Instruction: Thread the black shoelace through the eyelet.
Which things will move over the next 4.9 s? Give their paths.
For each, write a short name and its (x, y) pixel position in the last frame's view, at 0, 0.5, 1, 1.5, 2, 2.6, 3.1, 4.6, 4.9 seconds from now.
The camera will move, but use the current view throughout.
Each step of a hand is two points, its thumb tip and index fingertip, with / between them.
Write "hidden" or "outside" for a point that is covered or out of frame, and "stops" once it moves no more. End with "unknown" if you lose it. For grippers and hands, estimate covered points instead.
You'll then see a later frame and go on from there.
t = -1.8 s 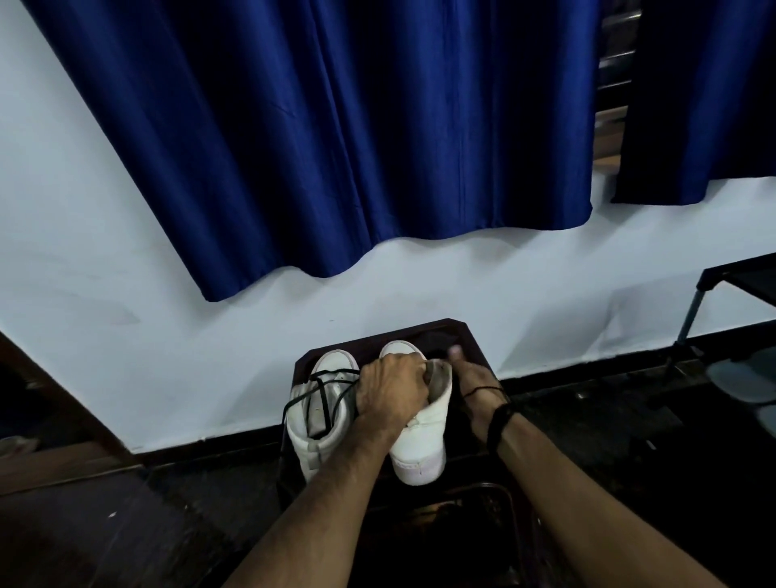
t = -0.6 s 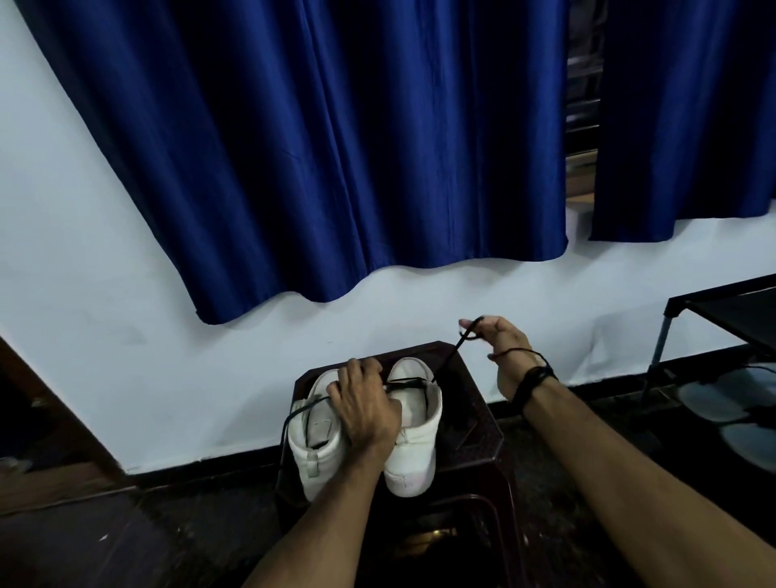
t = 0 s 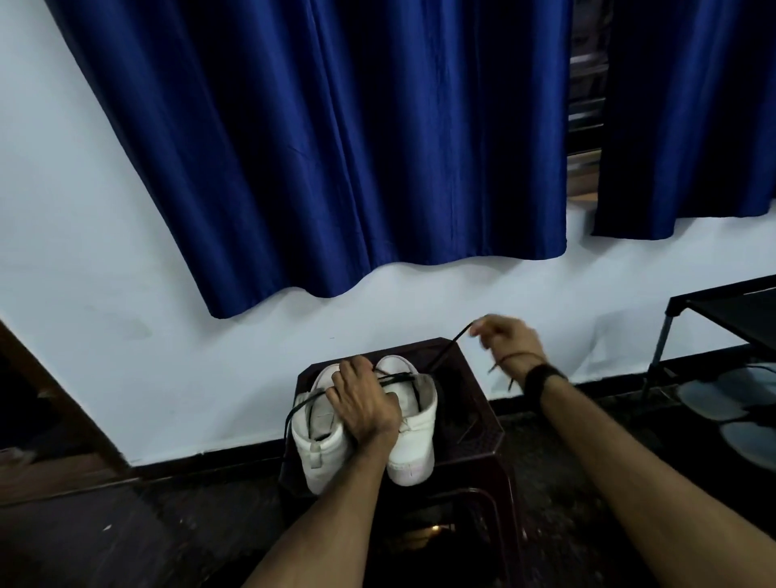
black shoelace: (429, 369) (443, 341) (463, 348) (429, 381) (386, 380) (392, 379) (384, 386) (388, 381) (385, 379)
left hand: (381, 404)/(371, 373) (381, 404)/(369, 375) (423, 346)/(424, 348) (387, 378)/(391, 395) (391, 353)/(376, 364) (369, 388)/(353, 391) (360, 397)/(361, 394) (367, 386)/(377, 396) (359, 388)/(368, 394)
right hand: (489, 337)/(469, 338) (496, 293)/(486, 296) (468, 298)/(458, 293) (482, 348)/(466, 343) (397, 367)/(388, 370) (411, 370)/(409, 369) (392, 381)/(387, 375) (388, 387)/(392, 374) (392, 391)/(390, 371)

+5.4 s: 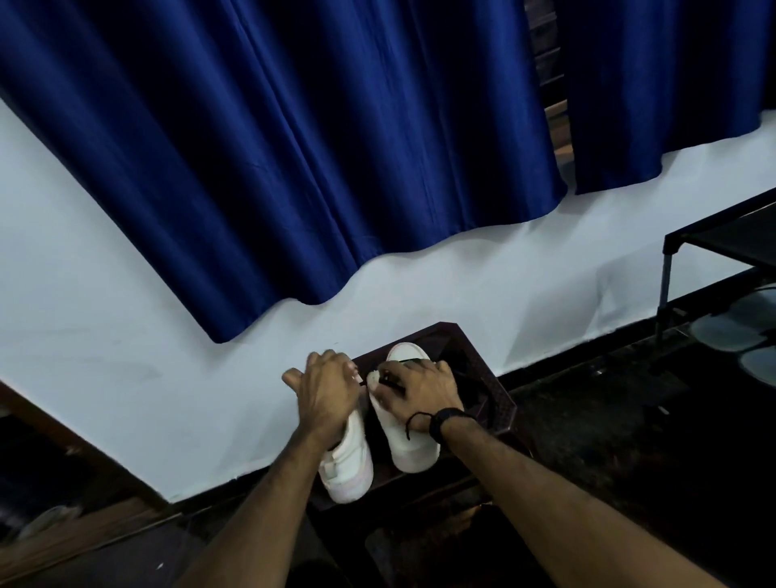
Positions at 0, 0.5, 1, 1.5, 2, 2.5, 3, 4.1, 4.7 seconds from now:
black shoelace: (382, 379) (343, 394) (329, 378) (356, 386) (381, 383) (383, 372) (371, 382) (380, 378) (309, 341)
left hand: (342, 368)/(356, 375) (305, 354)/(308, 361) (228, 365)/(235, 362) (347, 392)/(359, 388) (349, 394)/(351, 394) (347, 396)/(347, 386) (336, 381)/(340, 382) (350, 398)/(356, 399) (311, 312)/(314, 324)
right hand: (374, 384)/(383, 366) (356, 411)/(376, 373) (357, 414)/(378, 376) (360, 420)/(381, 379) (363, 424)/(392, 392) (363, 408)/(394, 390) (392, 395)/(399, 377) (389, 390)/(389, 373) (383, 383)/(380, 372)

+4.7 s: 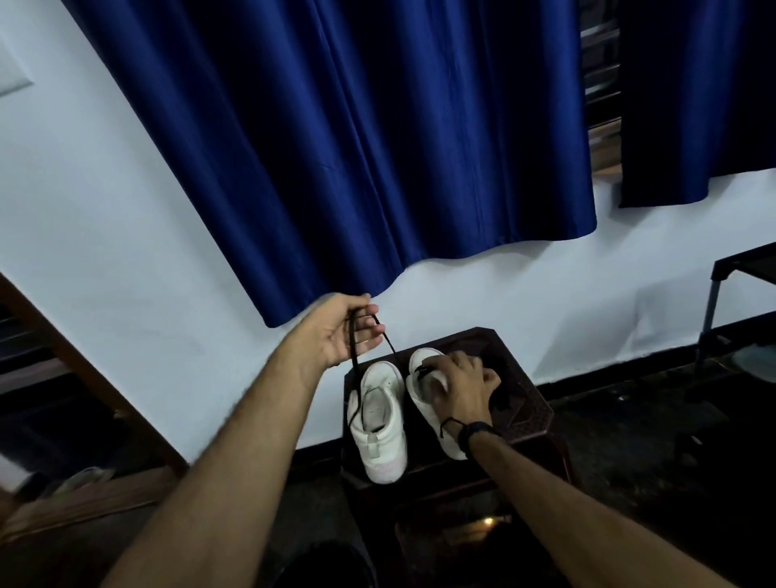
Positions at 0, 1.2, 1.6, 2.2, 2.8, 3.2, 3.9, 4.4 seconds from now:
black shoelace: (370, 327) (450, 354) (431, 360) (389, 388) stops
white sneaker with black lace: (439, 406) (449, 408) (450, 404) (456, 409) stops
left hand: (373, 302)/(377, 312) (446, 344)/(448, 366) (409, 351)/(409, 356) (445, 369)/(441, 377) (442, 374)/(438, 384) (443, 379)/(436, 387) (449, 363)/(442, 371) (452, 364)/(448, 370)
right hand: (428, 376)/(425, 366) (461, 350)/(458, 351) (453, 365)/(461, 369) (455, 371)/(456, 371) (461, 368)/(460, 367) (464, 369)/(460, 363) (463, 365)/(460, 364) (460, 359)/(458, 366)

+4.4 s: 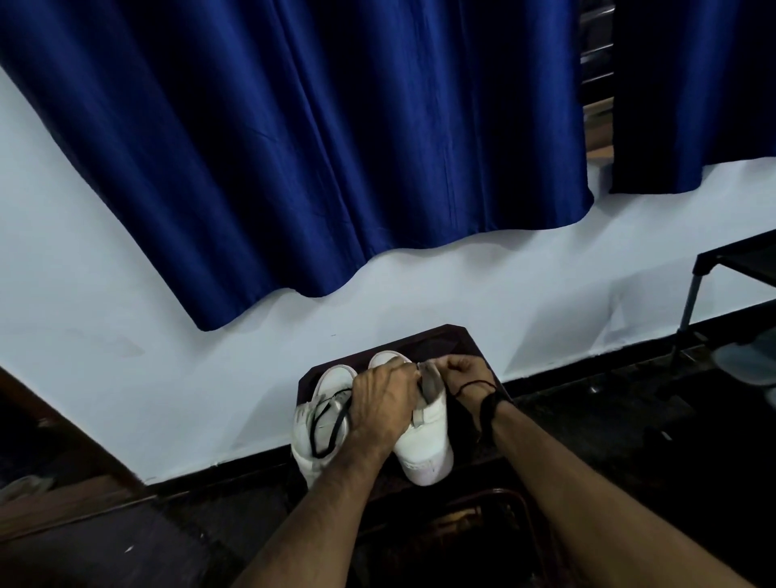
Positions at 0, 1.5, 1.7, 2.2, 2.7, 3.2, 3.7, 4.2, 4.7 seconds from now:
black shoelace: (342, 402) (444, 342) (440, 349) (437, 327) (444, 353) (386, 377) (384, 377) (386, 387) (389, 386)
left hand: (415, 372)/(411, 378) (396, 404)/(376, 368) (391, 394)/(371, 371) (393, 384)/(386, 354) (399, 354)/(398, 385) (385, 330)/(370, 363) (378, 391)/(366, 398) (371, 390)/(366, 397) (372, 386)/(367, 397)
right hand: (424, 365)/(424, 371) (492, 284)/(481, 296) (467, 321)/(459, 338) (458, 283)/(438, 285) (466, 312)/(449, 312) (392, 351)/(387, 365) (399, 372)/(389, 377) (386, 387)/(385, 389) (379, 387)/(385, 391)

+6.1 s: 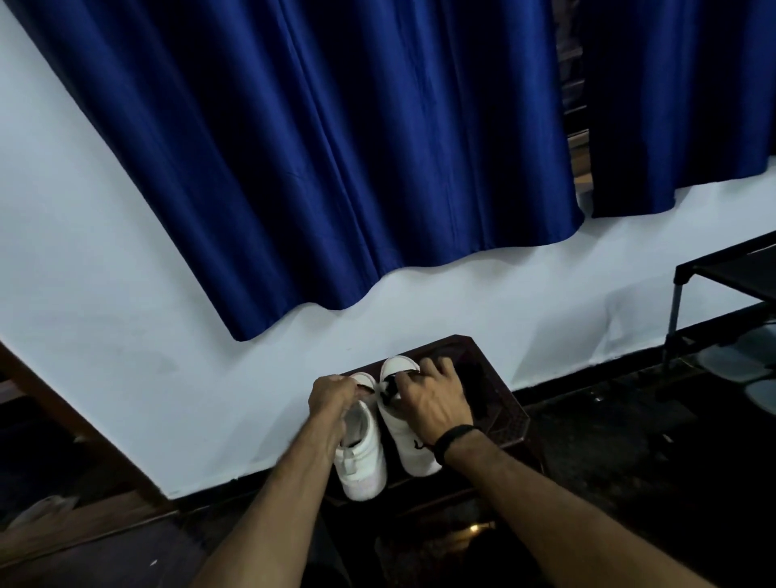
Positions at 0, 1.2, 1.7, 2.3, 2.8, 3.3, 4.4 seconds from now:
black shoelace: (388, 388) (357, 382) (365, 397) (396, 381) (406, 378) (413, 380) (395, 386)
left hand: (355, 393)/(358, 392) (310, 360)/(324, 360) (336, 381)/(341, 370) (380, 381)/(381, 397) (384, 400)/(387, 394) (401, 399)/(389, 398) (372, 371)/(370, 376)
right hand: (396, 405)/(413, 401) (411, 399)/(418, 395) (414, 407)/(418, 393) (410, 400)/(421, 371) (423, 398)/(424, 380) (436, 401)/(432, 377) (426, 396)/(430, 381)

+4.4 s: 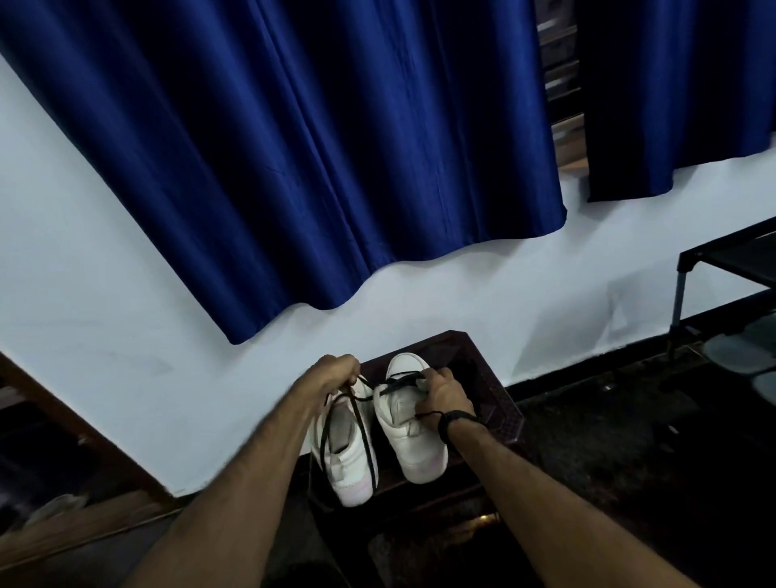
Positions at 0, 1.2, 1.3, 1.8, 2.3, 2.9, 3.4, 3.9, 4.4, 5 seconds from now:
black shoelace: (382, 388) (383, 390) (383, 390) (405, 380) (357, 391) (357, 391) (358, 390) (401, 376) (427, 372) (435, 348)
left hand: (359, 373)/(356, 379) (332, 343)/(293, 321) (379, 328)/(377, 322) (399, 380)/(403, 392) (413, 375)/(412, 381) (417, 384)/(414, 398) (419, 385)/(415, 402) (417, 386)/(414, 394) (421, 384)/(418, 388) (403, 415)/(380, 374)
right hand: (417, 396)/(421, 380) (405, 360)/(399, 377) (392, 358)/(392, 364) (416, 383)/(433, 395) (427, 385)/(427, 380) (427, 383)/(421, 376) (431, 368)/(425, 377) (429, 374)/(426, 378) (454, 346)/(448, 352) (466, 281)/(458, 293)

